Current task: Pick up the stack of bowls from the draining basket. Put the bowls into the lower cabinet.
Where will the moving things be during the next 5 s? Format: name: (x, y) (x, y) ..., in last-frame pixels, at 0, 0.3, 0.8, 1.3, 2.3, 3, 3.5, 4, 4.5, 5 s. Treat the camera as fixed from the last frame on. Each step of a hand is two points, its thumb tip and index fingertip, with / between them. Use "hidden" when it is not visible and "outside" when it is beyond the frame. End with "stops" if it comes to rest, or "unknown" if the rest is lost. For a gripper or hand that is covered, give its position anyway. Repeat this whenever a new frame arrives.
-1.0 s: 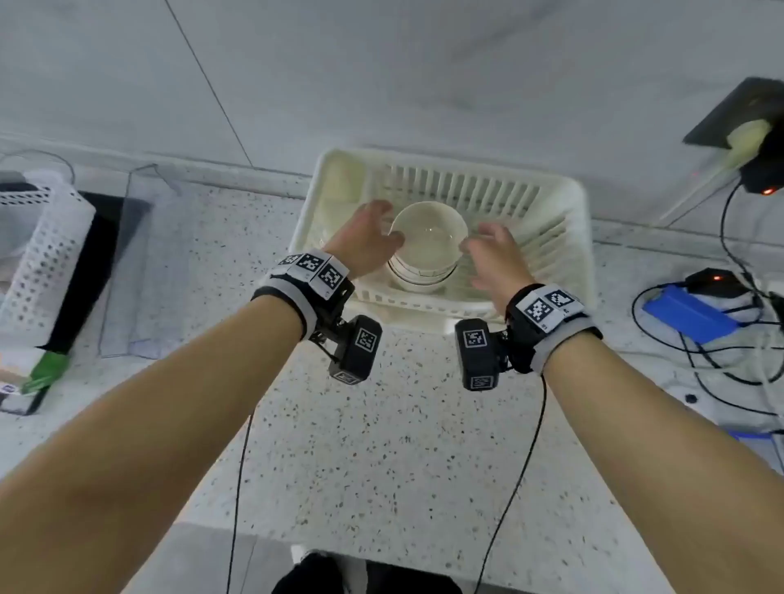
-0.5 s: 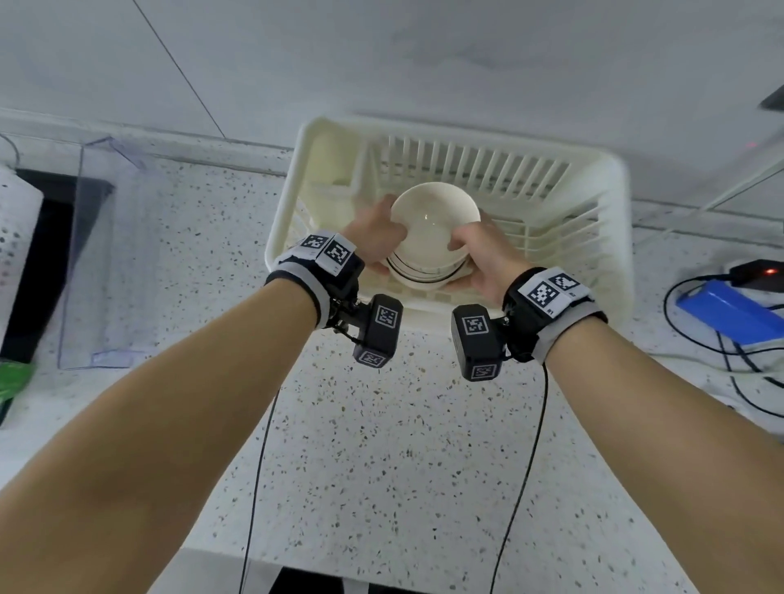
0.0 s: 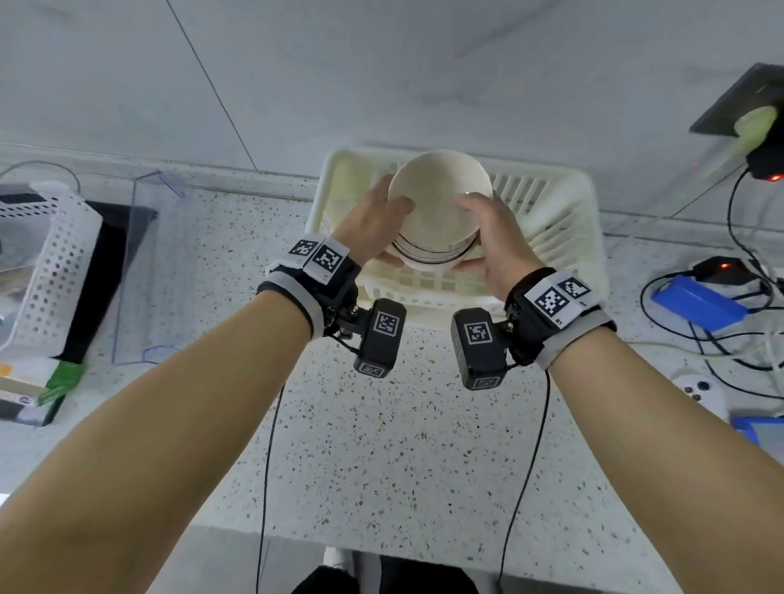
stack of white bowls: (439, 208) (427, 287) outside outside (433, 483) (433, 451) (438, 446) stops
left hand: (406, 203)/(403, 182) (382, 278)/(395, 241) outside/(391, 507) outside (415, 483)/(422, 489) (419, 459)/(415, 426) (440, 458)/(429, 420) (436, 456)/(430, 426) (436, 458)/(428, 427) (433, 459)/(424, 423)
right hand: (456, 198)/(457, 192) (446, 292)/(458, 257) outside/(457, 551) outside (442, 478)/(443, 461) (448, 454)/(457, 425) (433, 455)/(457, 427) stops

